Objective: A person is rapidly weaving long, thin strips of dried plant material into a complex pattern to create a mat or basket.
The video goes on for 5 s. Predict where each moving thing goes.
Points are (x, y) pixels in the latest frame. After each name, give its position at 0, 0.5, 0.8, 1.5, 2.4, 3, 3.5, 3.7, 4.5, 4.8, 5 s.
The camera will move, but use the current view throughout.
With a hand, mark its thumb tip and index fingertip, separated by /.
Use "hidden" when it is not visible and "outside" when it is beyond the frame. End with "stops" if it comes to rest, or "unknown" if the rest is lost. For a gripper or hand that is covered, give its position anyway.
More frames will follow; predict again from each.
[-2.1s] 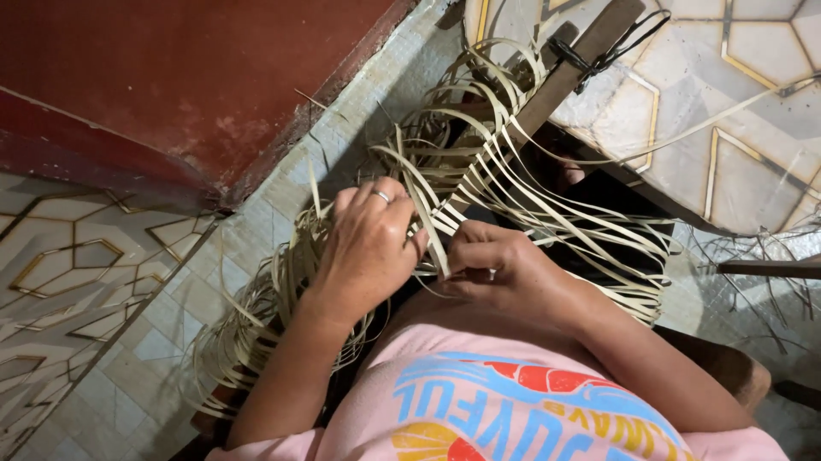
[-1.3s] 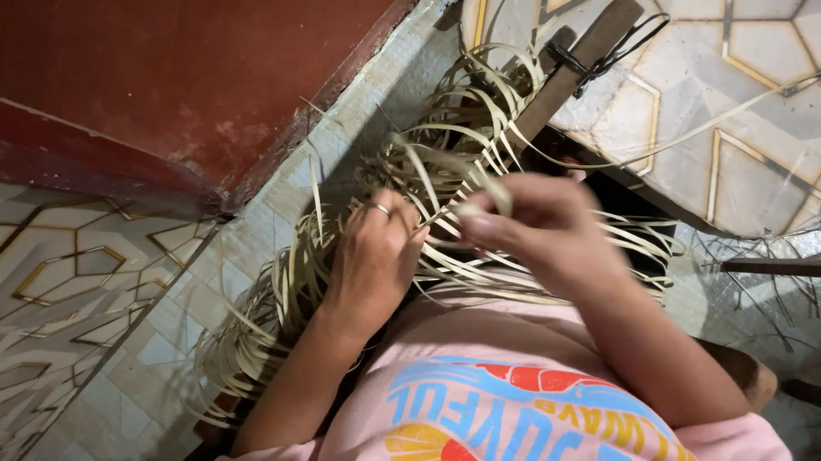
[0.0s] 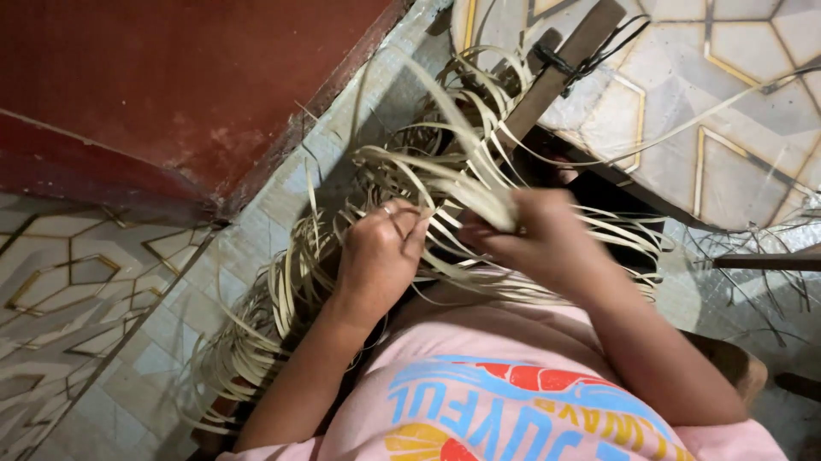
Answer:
bunch of pale dried plant strips: (439, 207) (447, 204) (437, 195) (449, 205) (472, 216) (437, 219) (421, 214) (419, 210) (433, 207) (430, 208) (424, 207)
left hand: (431, 227)/(426, 225) (438, 219)/(430, 228) (432, 220)/(431, 227) (438, 216)/(430, 220) (460, 213)/(444, 212) (319, 34)/(309, 32) (409, 234)/(415, 225) (410, 238)/(412, 233) (421, 201)/(419, 203) (420, 210)/(417, 207) (402, 223)/(402, 213)
right hand: (470, 253)/(485, 241) (475, 218)/(483, 189) (447, 212)/(452, 205) (481, 250)/(498, 244) (488, 271)/(484, 272) (545, 233)/(553, 239) (423, 226)/(414, 181) (419, 222)/(423, 209) (459, 200)/(453, 194) (452, 204)/(444, 195) (440, 206)/(442, 199)

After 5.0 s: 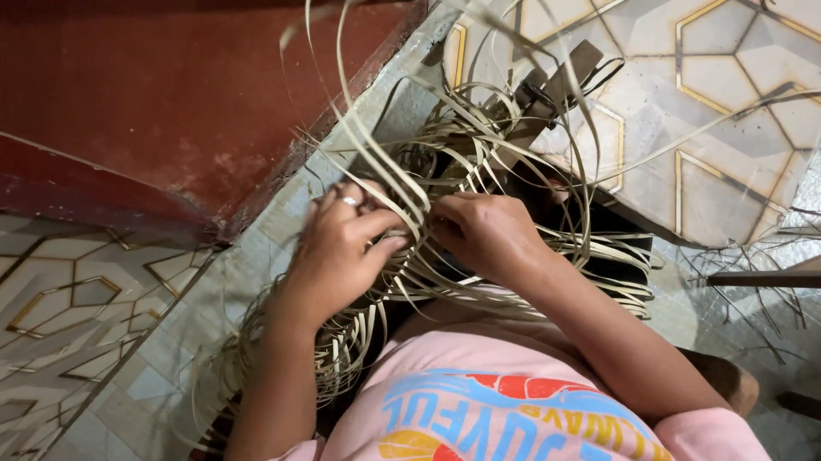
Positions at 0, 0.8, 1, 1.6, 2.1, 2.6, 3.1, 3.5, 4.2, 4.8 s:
bunch of pale dried plant strips: (421, 227) (410, 235) (411, 236) (410, 237) (417, 230) (416, 226) (425, 232) (430, 223) (433, 223) (441, 222)
left hand: (400, 241)/(400, 232) (205, 286)/(185, 273) (322, 334)/(284, 318) (221, 209)/(142, 180) (413, 246)/(404, 229) (378, 233)/(395, 244) (415, 242)/(408, 239) (418, 234)/(415, 247) (427, 234)/(429, 240) (430, 233)/(425, 235)
right hand: (435, 226)/(437, 218) (435, 231)/(427, 219) (432, 235)/(425, 224) (430, 239)/(424, 228) (424, 233)/(423, 232) (423, 237)/(434, 230) (438, 293)/(448, 277) (437, 239)/(443, 245) (435, 240)/(446, 228) (452, 258)/(473, 262)

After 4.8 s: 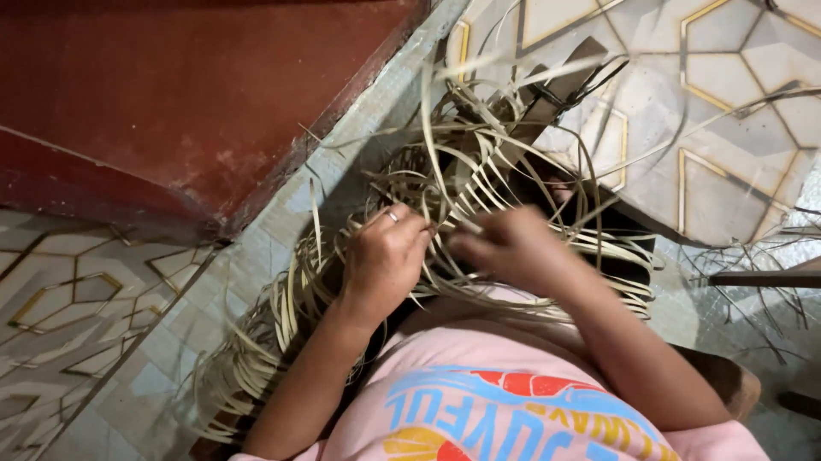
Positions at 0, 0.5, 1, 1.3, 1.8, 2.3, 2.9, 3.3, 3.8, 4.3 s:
bunch of pale dried plant strips: (441, 218) (447, 214) (454, 216) (457, 215) (460, 214) (473, 224) (443, 215) (429, 215) (419, 218) (436, 210)
left hand: (431, 229)/(426, 231) (434, 226)/(432, 228) (443, 241)/(436, 241) (441, 225)/(435, 226) (445, 227)/(437, 233) (433, 209)/(443, 202) (386, 77)/(394, 93) (385, 194)/(381, 196) (404, 242)/(403, 240) (432, 208)/(427, 203)
right hand: (453, 254)/(473, 258) (488, 204)/(508, 192) (474, 271)/(460, 262) (477, 248)/(481, 246) (490, 248)/(497, 251) (491, 252)/(541, 163) (496, 253)/(487, 252) (446, 240)/(443, 203) (427, 236)/(428, 223) (469, 205)/(462, 200)

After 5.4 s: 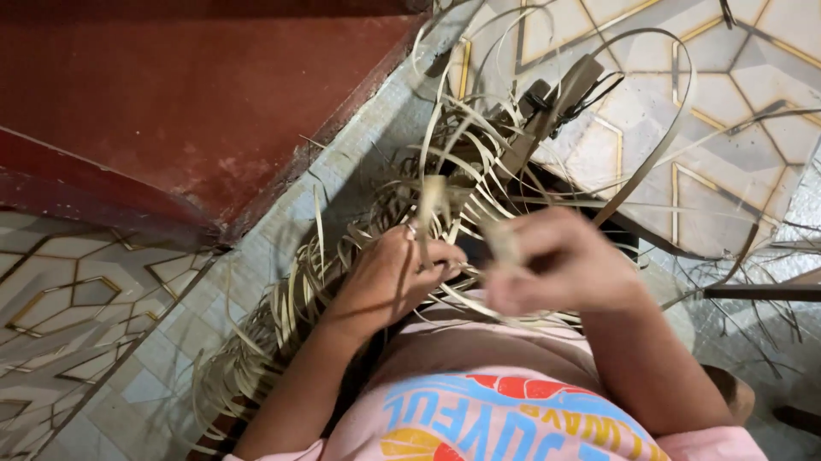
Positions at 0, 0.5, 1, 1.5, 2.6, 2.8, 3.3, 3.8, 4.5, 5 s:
bunch of pale dried plant strips: (449, 224) (432, 222) (422, 225) (422, 227) (436, 222) (444, 220) (439, 216) (451, 220) (448, 215) (456, 223)
left hand: (451, 273)/(453, 262) (43, 315)/(52, 291) (408, 227)/(405, 225) (415, 243)/(415, 249) (426, 232)/(416, 238) (432, 234)/(420, 225) (422, 238)/(428, 234) (434, 231)/(429, 229) (438, 230)/(440, 235) (450, 224)/(441, 223)
right hand: (497, 305)/(497, 296) (462, 224)/(448, 213) (440, 231)/(435, 226) (432, 233)/(428, 226) (440, 233)/(446, 237) (471, 230)/(482, 224) (449, 234)/(455, 227) (461, 252)/(468, 254) (458, 226)/(465, 208) (469, 250)/(485, 245)

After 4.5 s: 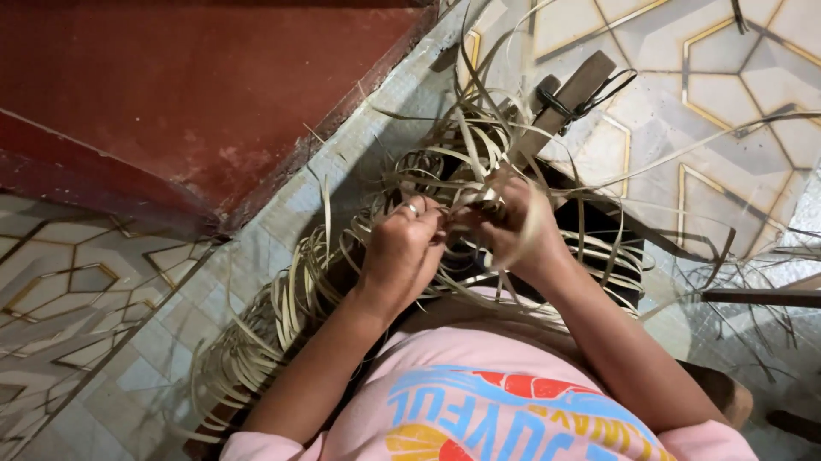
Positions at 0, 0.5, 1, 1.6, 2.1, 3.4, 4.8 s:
bunch of pale dried plant strips: (454, 209) (462, 218) (466, 210) (477, 211) (446, 213) stops
left hand: (443, 225)/(445, 229) (455, 219)/(446, 218) (447, 214)/(448, 216) (448, 190)/(454, 201) (390, 141)/(377, 95) (401, 204)/(409, 206) (437, 226)/(438, 208)
right hand: (465, 220)/(472, 202) (475, 245)/(492, 240) (504, 216)/(497, 207) (495, 269)/(475, 236) (476, 251)/(466, 236) (464, 210)/(447, 178) (440, 233)/(442, 226)

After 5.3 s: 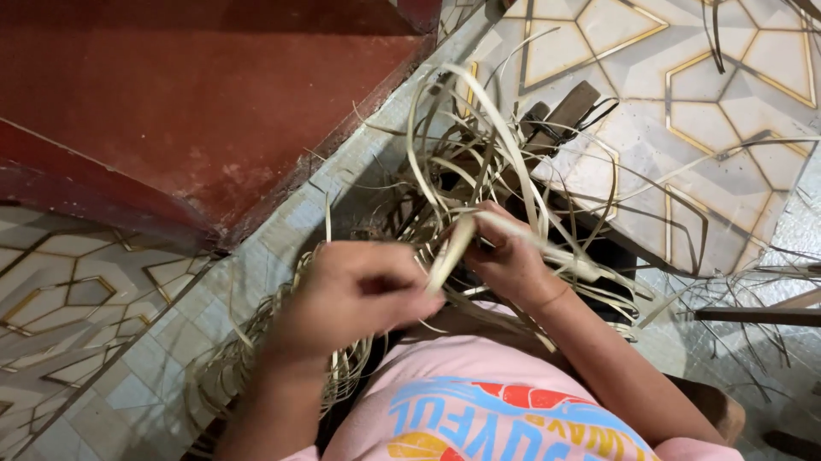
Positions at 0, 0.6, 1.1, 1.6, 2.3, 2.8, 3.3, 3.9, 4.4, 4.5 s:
bunch of pale dried plant strips: (444, 233) (427, 238) (432, 228) (435, 232) (447, 230) (449, 224) (458, 231) (467, 223) stops
left hand: (431, 306)/(415, 306) (200, 330)/(192, 290) (420, 236)/(418, 237) (401, 230)/(412, 240) (439, 232)/(433, 245) (434, 231)/(442, 233) (447, 234)/(448, 233) (445, 235)/(447, 231) (444, 227)/(445, 228) (448, 228)/(448, 225)
right hand: (449, 244)/(453, 239) (446, 231)/(439, 228) (445, 230)/(443, 221) (456, 266)/(452, 264) (449, 241)/(452, 244) (450, 236)/(456, 218) (463, 282)/(477, 275) (497, 223)/(507, 203) (477, 258)/(485, 253) (467, 271)/(470, 257)

